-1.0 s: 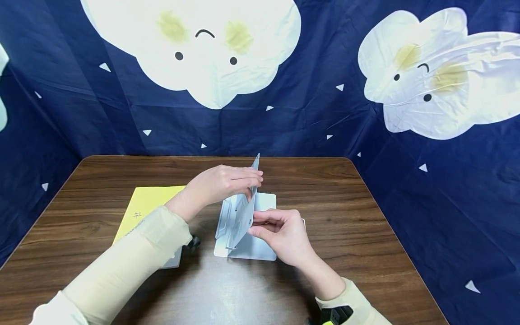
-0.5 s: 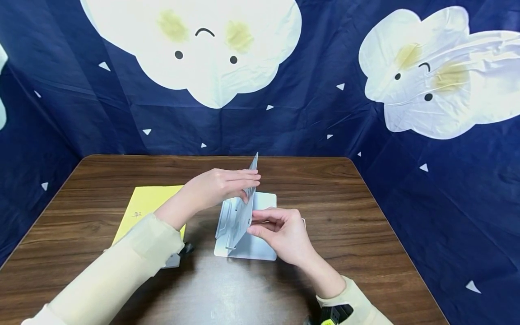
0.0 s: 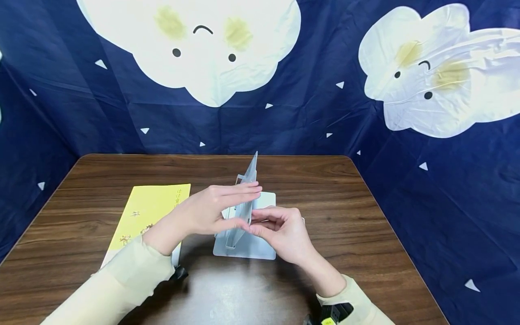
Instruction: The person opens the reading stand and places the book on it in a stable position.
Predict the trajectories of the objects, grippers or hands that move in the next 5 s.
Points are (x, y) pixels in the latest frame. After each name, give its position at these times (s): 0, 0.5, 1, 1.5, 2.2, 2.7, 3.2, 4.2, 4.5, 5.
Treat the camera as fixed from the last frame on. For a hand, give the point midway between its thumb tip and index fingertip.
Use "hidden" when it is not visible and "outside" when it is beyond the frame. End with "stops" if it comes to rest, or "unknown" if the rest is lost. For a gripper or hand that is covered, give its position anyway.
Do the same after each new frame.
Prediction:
light blue folding reading stand: (244, 211) (243, 211) (242, 211) (239, 210) (234, 209) (232, 208) stops
left hand: (247, 214) (246, 218) (244, 217) (238, 214) (230, 211) (226, 209) (223, 208) (218, 206) stops
right hand: (242, 223) (241, 222) (255, 220) (269, 214) (273, 213) (272, 213) (272, 215) (280, 222) (281, 224) (281, 229)

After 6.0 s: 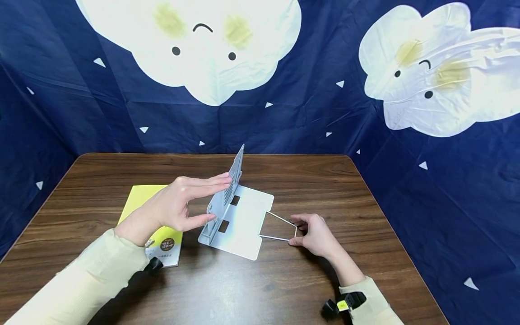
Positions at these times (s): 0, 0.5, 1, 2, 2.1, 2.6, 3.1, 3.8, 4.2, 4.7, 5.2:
right hand: (283, 231) (283, 231) (283, 231) (284, 224) (284, 223) (281, 219) (279, 217) (274, 218) (268, 218) (263, 220) (259, 220)

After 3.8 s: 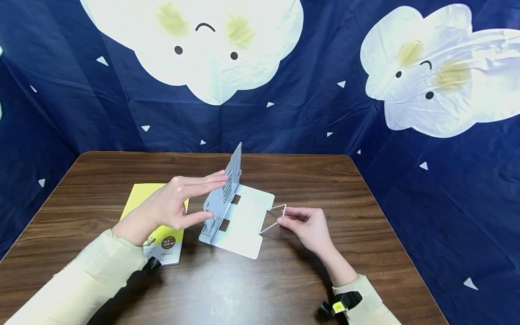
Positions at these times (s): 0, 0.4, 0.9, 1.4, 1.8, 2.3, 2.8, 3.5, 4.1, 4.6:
left hand: (212, 200) (212, 200) (212, 200) (215, 200) (217, 201) (217, 202) (218, 203) (219, 203) (221, 204) (228, 208)
right hand: (275, 217) (269, 217) (264, 219) (260, 219) (257, 219) (253, 219) (252, 218) (248, 218) stops

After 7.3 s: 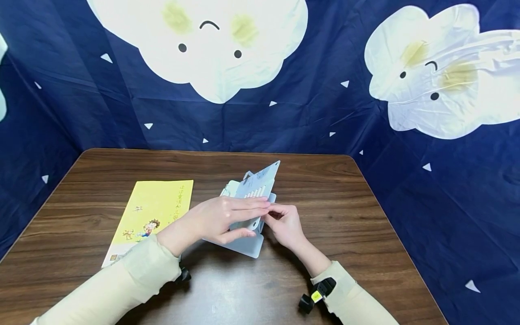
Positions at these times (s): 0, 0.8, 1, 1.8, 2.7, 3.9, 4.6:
left hand: (256, 225) (260, 231) (259, 230) (259, 230) (258, 230) (251, 199) (261, 166)
right hand: (253, 214) (256, 217) (255, 216) (256, 219) (256, 216) (261, 217) (251, 236)

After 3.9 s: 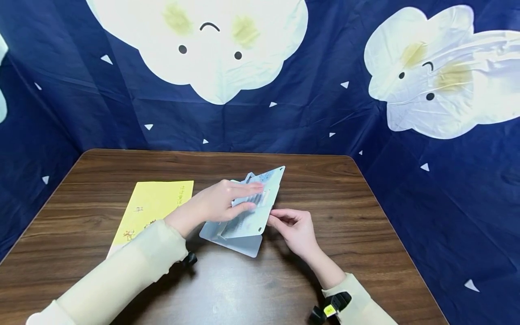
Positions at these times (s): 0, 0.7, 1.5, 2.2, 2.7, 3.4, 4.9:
light blue folding reading stand: (249, 209) (249, 209) (250, 209) (253, 211) (256, 213) stops
left hand: (251, 200) (261, 166) (265, 172) (260, 172) (253, 171) (243, 172) (231, 180)
right hand: (261, 218) (252, 236) (253, 233) (264, 235) (278, 230) (293, 218) (297, 202)

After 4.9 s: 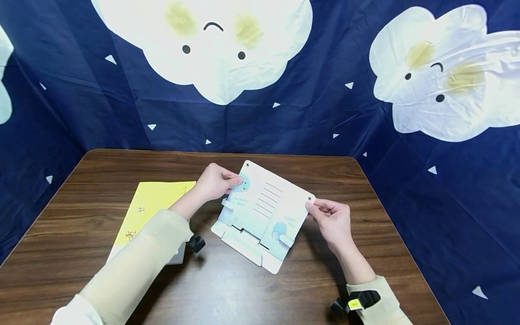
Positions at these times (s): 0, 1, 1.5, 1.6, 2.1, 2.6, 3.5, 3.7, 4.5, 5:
left hand: (233, 181) (230, 186) (228, 187) (228, 188) (227, 189) (225, 191) (222, 193) (221, 193) stops
right hand: (301, 204) (300, 195) (299, 192) (299, 191) (298, 188) (296, 186) (292, 182) stops

